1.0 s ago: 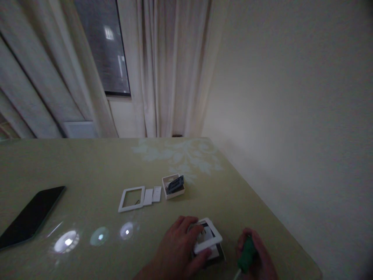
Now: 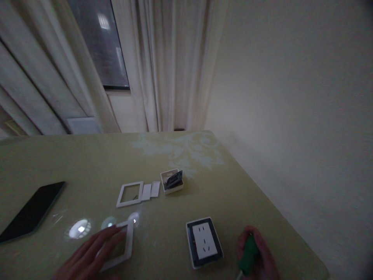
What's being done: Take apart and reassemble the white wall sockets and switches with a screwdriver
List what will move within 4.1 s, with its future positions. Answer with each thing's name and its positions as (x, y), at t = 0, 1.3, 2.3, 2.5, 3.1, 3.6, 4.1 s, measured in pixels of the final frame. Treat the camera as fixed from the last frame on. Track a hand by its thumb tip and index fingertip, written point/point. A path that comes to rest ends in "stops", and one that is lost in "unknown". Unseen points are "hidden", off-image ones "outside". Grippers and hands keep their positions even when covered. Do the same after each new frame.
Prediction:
green-handled screwdriver: (247, 261) (186, 189) (184, 196) (181, 194) (181, 199) (184, 201) (180, 199)
wall socket with back box: (204, 241) (170, 219) (170, 219) (170, 220) (170, 219) (170, 221) (170, 222)
left hand: (118, 269)/(125, 235) (161, 243)/(168, 208) (162, 243)/(168, 207) (163, 243)/(168, 207) (167, 242)/(168, 207) stops
right hand: (255, 232)/(246, 229) (179, 177)/(181, 183) (183, 191)/(182, 193) (178, 192)/(180, 195) (170, 205)/(177, 201) (169, 207)/(179, 203) (172, 203)/(178, 203)

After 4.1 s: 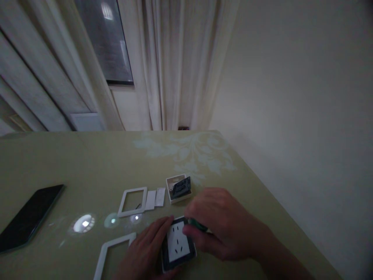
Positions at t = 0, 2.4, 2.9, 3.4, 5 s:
green-handled screwdriver: (194, 224) (201, 215) (202, 212) (205, 222) hidden
wall socket with back box: (178, 243) (190, 252) (190, 252) (190, 252) (181, 246)
right hand: (185, 232)/(190, 227) (191, 218)/(196, 211) (191, 217)/(198, 204) (190, 210)/(199, 202) unknown

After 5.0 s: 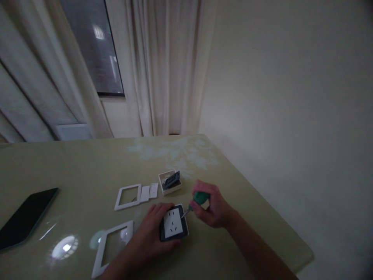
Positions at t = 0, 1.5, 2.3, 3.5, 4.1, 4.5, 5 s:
green-handled screwdriver: hidden (193, 198) (193, 196) (177, 204) stops
wall socket with back box: (174, 223) (179, 224) stops
left hand: (174, 238)/(177, 206) (177, 246)/(176, 208) (177, 244)/(177, 207) (178, 251)/(181, 210) stops

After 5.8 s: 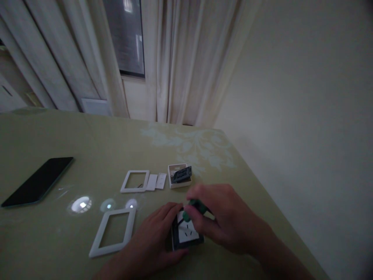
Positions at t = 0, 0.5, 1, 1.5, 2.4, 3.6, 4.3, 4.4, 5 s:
green-handled screwdriver: (191, 212) (189, 211) (189, 220) (189, 211) (188, 213) (191, 207) (195, 211) (191, 211) (191, 209)
left hand: (180, 249)/(189, 210) (180, 248)/(189, 211) (179, 247)/(188, 211) (180, 247)/(189, 211) (181, 247)/(189, 209) (180, 220)/(180, 220) (182, 223)/(182, 218) (181, 222)/(178, 229) (182, 223)/(180, 218)
right hand: (187, 213)/(188, 209) (185, 215)/(184, 208) (183, 222)/(184, 218) (190, 216)/(185, 207) (188, 217)/(181, 201) (174, 213)/(186, 203) (173, 219)/(174, 194) (171, 223)/(172, 194) (171, 221)/(172, 189)

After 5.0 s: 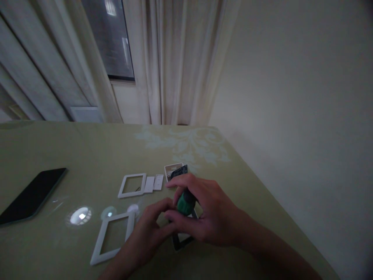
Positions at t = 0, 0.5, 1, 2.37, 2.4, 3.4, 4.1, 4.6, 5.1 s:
green-handled screwdriver: (185, 205) (189, 201) (199, 185) (188, 205) (188, 204) (189, 200) (217, 169) (212, 174) (202, 187)
wall socket with back box: (185, 230) (185, 229) (183, 224) (179, 229) (179, 229) (174, 232) (173, 222) (178, 234) (180, 235)
left hand: (181, 220)/(179, 215) (178, 219)/(180, 207) (180, 238)/(186, 204) (182, 215)/(182, 220) (182, 214)/(181, 218) (181, 209)/(181, 216) (181, 228)/(176, 200) (176, 255)/(180, 217) (175, 249)/(182, 215)
right hand: (167, 218)/(166, 188) (175, 204)/(173, 183) (188, 184)/(181, 169) (175, 218)/(170, 198) (175, 219)/(170, 200) (173, 209)/(167, 188) (220, 159)/(230, 159) (214, 173)/(215, 173) (201, 195)/(194, 191)

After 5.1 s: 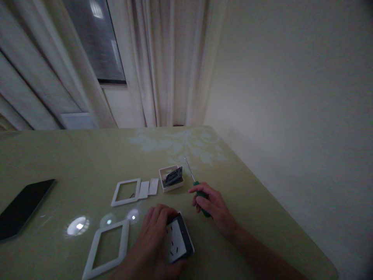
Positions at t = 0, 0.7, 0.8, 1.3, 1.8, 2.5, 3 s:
green-handled screwdriver: (198, 189) (185, 198) (185, 198) (186, 199) (195, 189) (210, 211) (211, 211)
wall socket with back box: (177, 240) (174, 235) (175, 236) (175, 239) (172, 238) (169, 231) (168, 230)
left hand: (174, 255)/(179, 219) (175, 253)/(178, 213) (175, 255)/(178, 214) (175, 259)/(177, 215) (170, 255)/(176, 215) (167, 250)/(173, 209) (165, 244)/(172, 205)
right hand: (197, 196)/(189, 193) (186, 272)/(176, 207) (187, 272)/(176, 208) (187, 277)/(176, 209) (203, 209)/(189, 189) (214, 208)/(224, 194) (216, 213)/(225, 194)

